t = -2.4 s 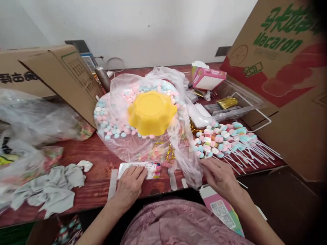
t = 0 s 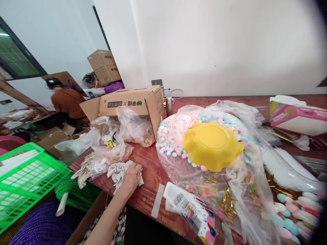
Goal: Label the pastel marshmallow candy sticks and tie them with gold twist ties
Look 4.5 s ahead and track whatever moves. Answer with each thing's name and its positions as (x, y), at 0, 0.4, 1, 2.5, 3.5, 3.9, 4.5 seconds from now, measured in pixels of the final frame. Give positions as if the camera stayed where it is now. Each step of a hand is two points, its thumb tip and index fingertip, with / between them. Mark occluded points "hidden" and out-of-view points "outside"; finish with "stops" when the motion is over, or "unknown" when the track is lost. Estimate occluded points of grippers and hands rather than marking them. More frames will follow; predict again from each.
pastel marshmallow candy stick: hidden hidden hidden (278, 234) (250, 216) (238, 208) (235, 209)
clear printed candy sleeve: (190, 211) (190, 211) (190, 211) (189, 200) (188, 202) (190, 205) (191, 206)
left hand: (140, 168)/(141, 169) (136, 163)/(134, 166) (157, 181)/(153, 185) (193, 208)/(197, 210) (189, 207)/(187, 209) (188, 207)/(186, 210) (191, 209)/(187, 210)

